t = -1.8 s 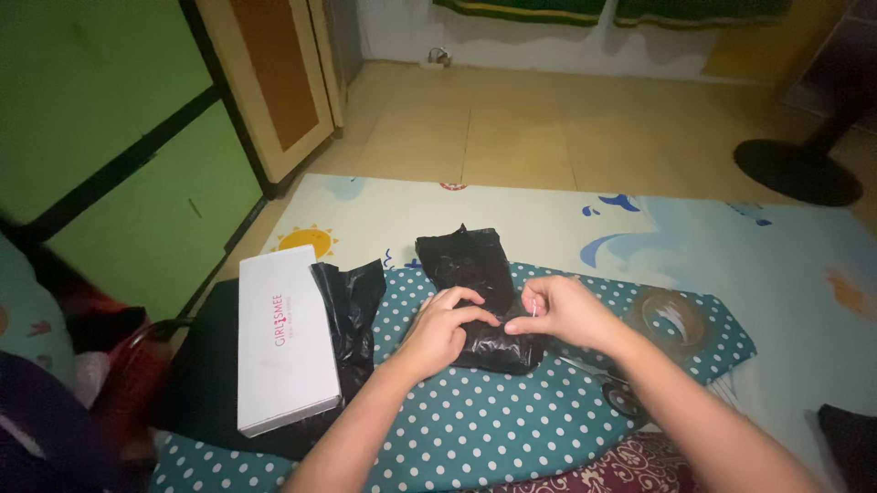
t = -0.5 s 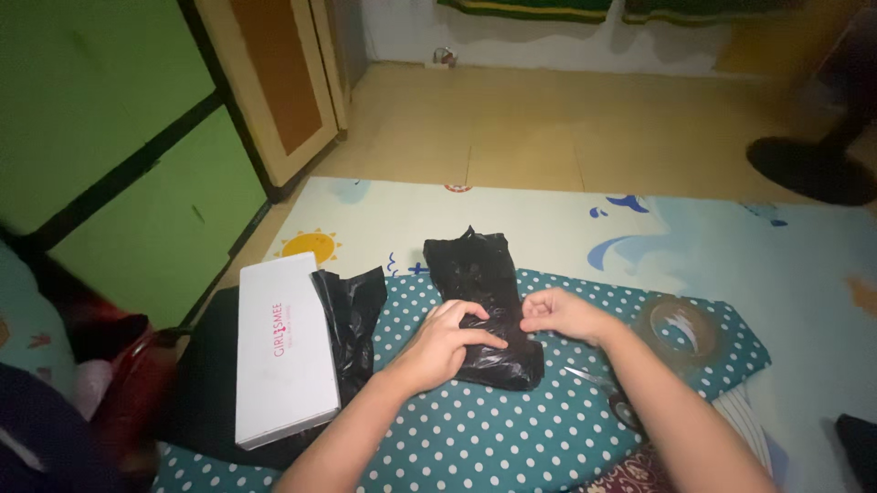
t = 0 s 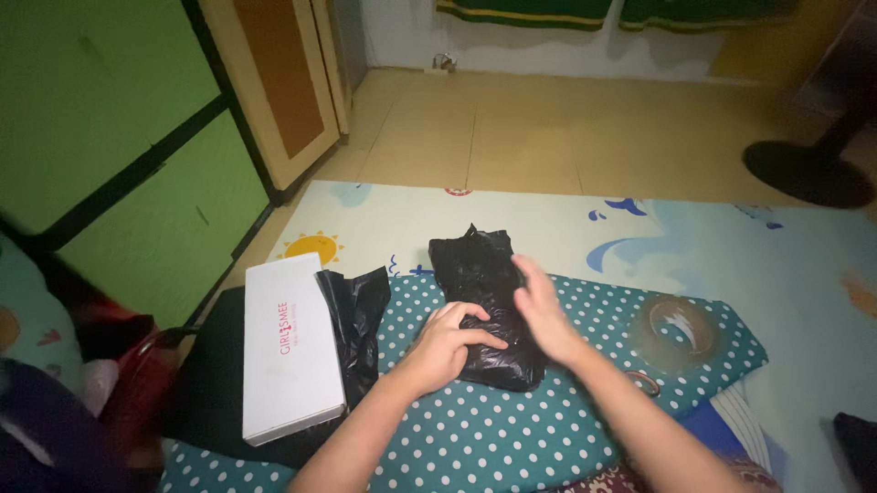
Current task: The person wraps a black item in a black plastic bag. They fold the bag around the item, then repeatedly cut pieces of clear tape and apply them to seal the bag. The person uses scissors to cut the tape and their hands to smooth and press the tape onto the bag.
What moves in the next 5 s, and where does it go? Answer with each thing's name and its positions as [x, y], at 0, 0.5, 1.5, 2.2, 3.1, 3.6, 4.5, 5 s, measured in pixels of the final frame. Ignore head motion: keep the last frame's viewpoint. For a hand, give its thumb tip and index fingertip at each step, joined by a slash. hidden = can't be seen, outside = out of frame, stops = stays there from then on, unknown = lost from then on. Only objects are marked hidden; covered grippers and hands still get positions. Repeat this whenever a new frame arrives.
roll of clear tape: [676, 333] [676, 333] [685, 322] [674, 325] [658, 327] stops
scissors with black and orange handles: [623, 385] [623, 385] [770, 335] [704, 293] [621, 292] [611, 296] [615, 401] [615, 401]
left hand: [457, 347]/[501, 345] [461, 334]/[480, 302] [629, 311]/[637, 298] [590, 306]/[597, 308] [582, 313]/[582, 310] [581, 311]/[576, 309] [589, 287]/[580, 279] [557, 294]/[552, 279]
right hand: [521, 294]/[520, 262] [574, 325]/[567, 316] [756, 352]/[730, 319] [707, 311]/[714, 292] [630, 292]/[637, 293] [623, 297]/[631, 300] [624, 356]/[630, 325] [566, 300]/[571, 293]

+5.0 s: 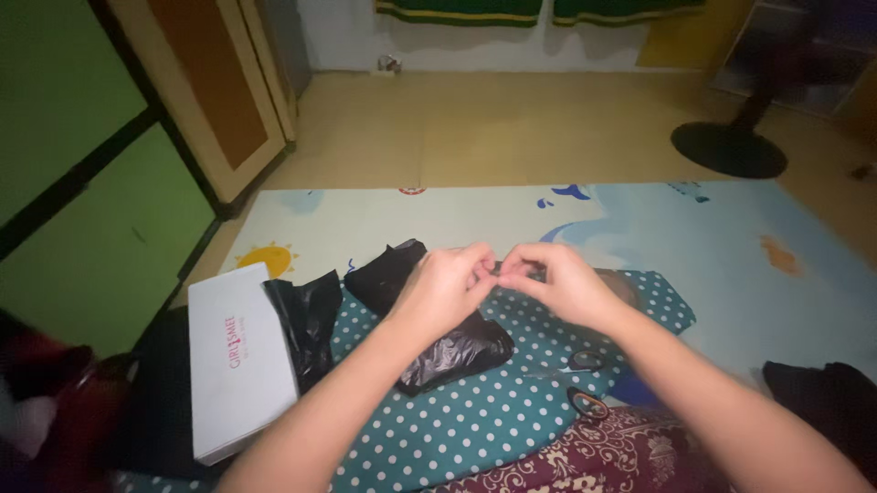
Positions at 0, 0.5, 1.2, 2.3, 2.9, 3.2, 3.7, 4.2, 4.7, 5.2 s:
black plastic-wrapped package: [428, 320] [428, 320] [418, 317] [412, 309] [421, 313] [423, 316] [424, 315] stops
left hand: [491, 280]/[486, 266] [393, 357]/[382, 344] [398, 360]/[404, 356] [401, 363]/[400, 357] [403, 368]/[387, 355] [404, 373]/[398, 347] [396, 369]/[389, 341] [368, 355]/[374, 325] [533, 303]/[537, 266] [557, 287]/[560, 285]
right hand: [501, 285]/[506, 278] [436, 317]/[444, 315] [408, 347]/[430, 330] [397, 355]/[405, 333] [396, 345]/[397, 314] [405, 343]/[395, 320] [410, 313]/[405, 305] [508, 324]/[505, 310] [594, 390]/[573, 356] [599, 402]/[580, 361]

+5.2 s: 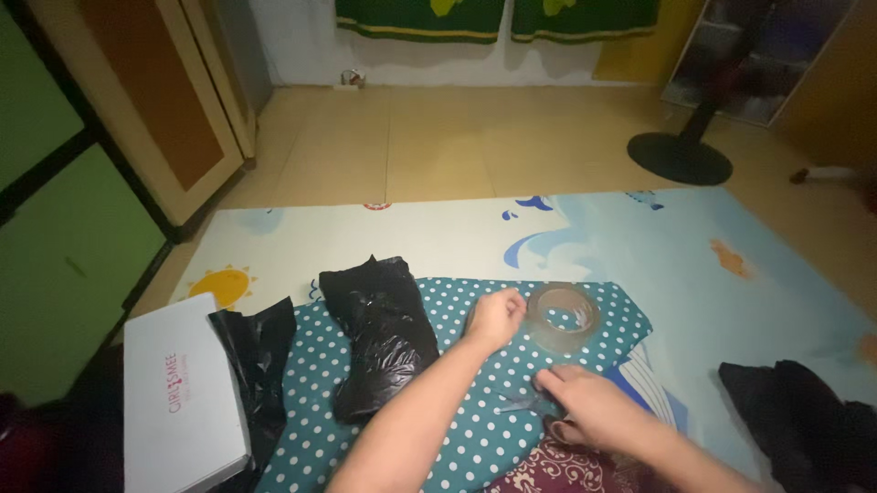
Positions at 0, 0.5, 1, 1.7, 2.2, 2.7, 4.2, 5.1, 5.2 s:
roll of clear tape: [562, 316] [564, 316] [557, 314] [537, 328] stops
scissors with black and orange handles: [539, 403] [577, 272] [574, 281] [515, 298] [494, 304] [515, 332] [444, 404] stops
piece of clear tape: hidden hidden hidden hidden hidden [472, 307] [366, 363] stops
left hand: [518, 310]/[521, 308] [523, 307]/[520, 311] [480, 313]/[486, 318] [474, 317]/[477, 317] [474, 318]/[476, 318] [466, 303]/[468, 306] [355, 378]/[362, 362] [347, 363]/[345, 361] [344, 364]/[346, 362]
right hand: [560, 431]/[540, 389] [569, 294]/[580, 266] [583, 300]/[585, 283] [531, 293]/[536, 295] [508, 299]/[516, 300] [538, 316]/[540, 314] [371, 365]/[371, 334] [379, 359]/[385, 363] [381, 359]/[386, 364]

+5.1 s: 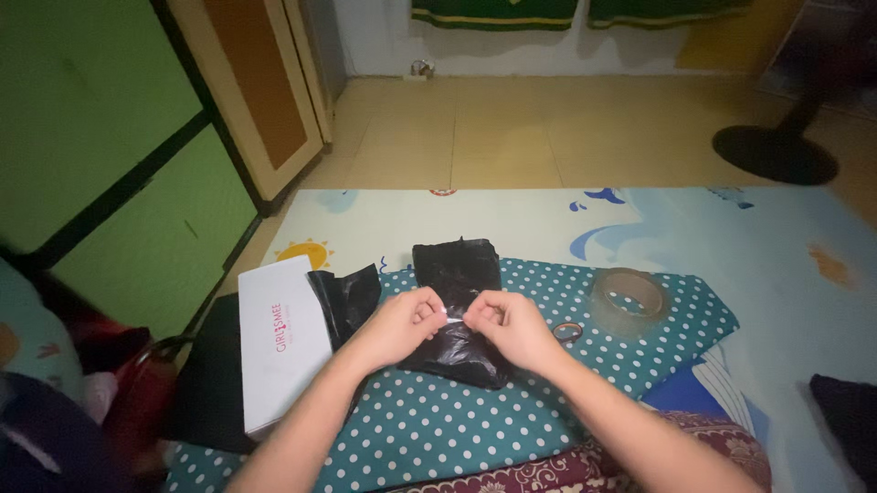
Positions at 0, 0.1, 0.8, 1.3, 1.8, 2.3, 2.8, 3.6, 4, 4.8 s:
black plastic-wrapped package: [458, 312] [458, 312] [458, 312] [457, 310] [458, 311] [468, 314] [502, 342] [450, 346] [448, 344] [443, 336]
scissors with black and orange handles: [556, 340] [556, 340] [556, 340] [556, 340] [556, 340] [556, 340] hidden hidden [537, 374] [559, 356]
piece of clear tape: [455, 318] [456, 318] [456, 328] [458, 335] [455, 335] [460, 335] hidden hidden hidden hidden
left hand: [441, 320]/[438, 319] [437, 322]/[438, 321] [445, 328]/[441, 321] [449, 336]/[432, 321] [443, 327]/[435, 326] [442, 316]/[437, 316] [481, 345]/[486, 305] [420, 368]/[443, 355] [401, 390]/[442, 364] [430, 439]/[454, 396]
right hand: [469, 321]/[473, 325] [470, 321]/[474, 326] [466, 330]/[473, 331] [467, 339]/[486, 333] [464, 344]/[479, 333] [475, 350]/[478, 340] [470, 458]/[453, 441] [511, 398]/[478, 364] [538, 379]/[509, 336] [499, 418]/[476, 398]

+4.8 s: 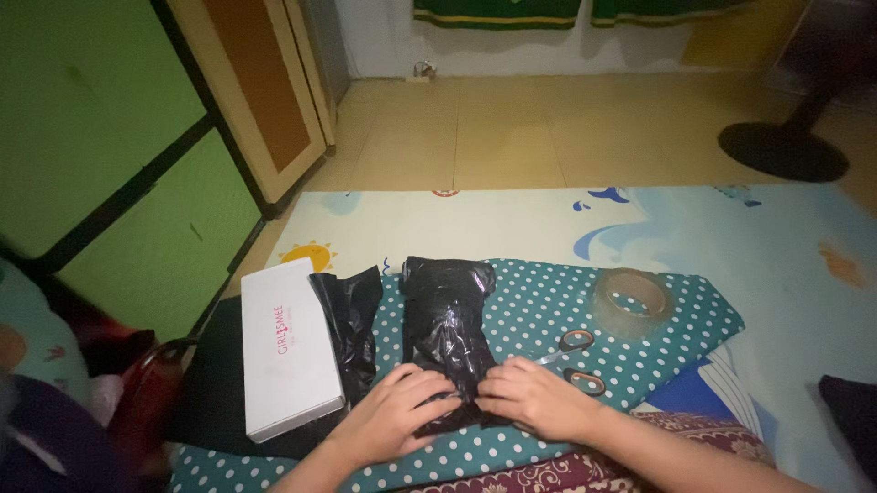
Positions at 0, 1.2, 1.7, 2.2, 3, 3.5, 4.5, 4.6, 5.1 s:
black plastic-wrapped package: [447, 340] [446, 331] [445, 328] [445, 332] [442, 325] [438, 326] [431, 325] stops
scissors with black and orange handles: [560, 360] [560, 360] [560, 360] [560, 360] [560, 360] [560, 360] [584, 355] [590, 361] [674, 261]
left hand: [434, 443]/[457, 400] [443, 424]/[436, 411] [439, 387]/[442, 376] [443, 406]/[440, 395] [442, 376]/[441, 370] [444, 366]/[432, 361] [567, 315]/[570, 279] [585, 306]/[585, 265] [595, 290]/[590, 286]
right hand: [503, 423]/[479, 402] [505, 417]/[491, 406] [493, 397]/[487, 389] [493, 447]/[478, 400] [492, 369]/[492, 363] [488, 357]/[487, 352] [587, 383]/[584, 339] [595, 382]/[594, 348] [666, 289]/[671, 257]

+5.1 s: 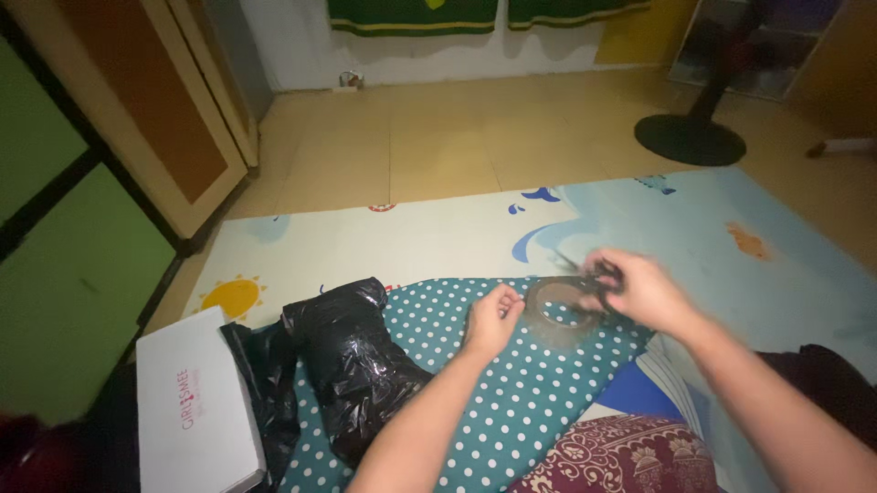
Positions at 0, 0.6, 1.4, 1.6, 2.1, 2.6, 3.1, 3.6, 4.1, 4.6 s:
roll of clear tape: [562, 311] [557, 308] [533, 314] [533, 314] [533, 314] [533, 314] [533, 314] [536, 311] [552, 323] [552, 323]
scissors with black and orange handles: [586, 277] [577, 277] [498, 299] [495, 298] [500, 301] [515, 389] [500, 386] [499, 396] stops
left hand: [521, 305]/[515, 301] [486, 309]/[480, 308] [473, 319]/[467, 318] [472, 319]/[466, 321] [466, 314]/[463, 317] [459, 305]/[457, 309] [459, 308]/[457, 314] [446, 304]/[447, 309] [452, 319]/[451, 313] [381, 353]/[383, 347]
right hand: [583, 305]/[585, 271] [585, 295]/[585, 278] [506, 290]/[514, 288] [505, 291]/[513, 290] [517, 286]/[524, 287] [539, 404]/[517, 372] [525, 408]/[507, 368] [513, 326]/[509, 290] [458, 329]/[464, 305] [409, 358]/[410, 351]

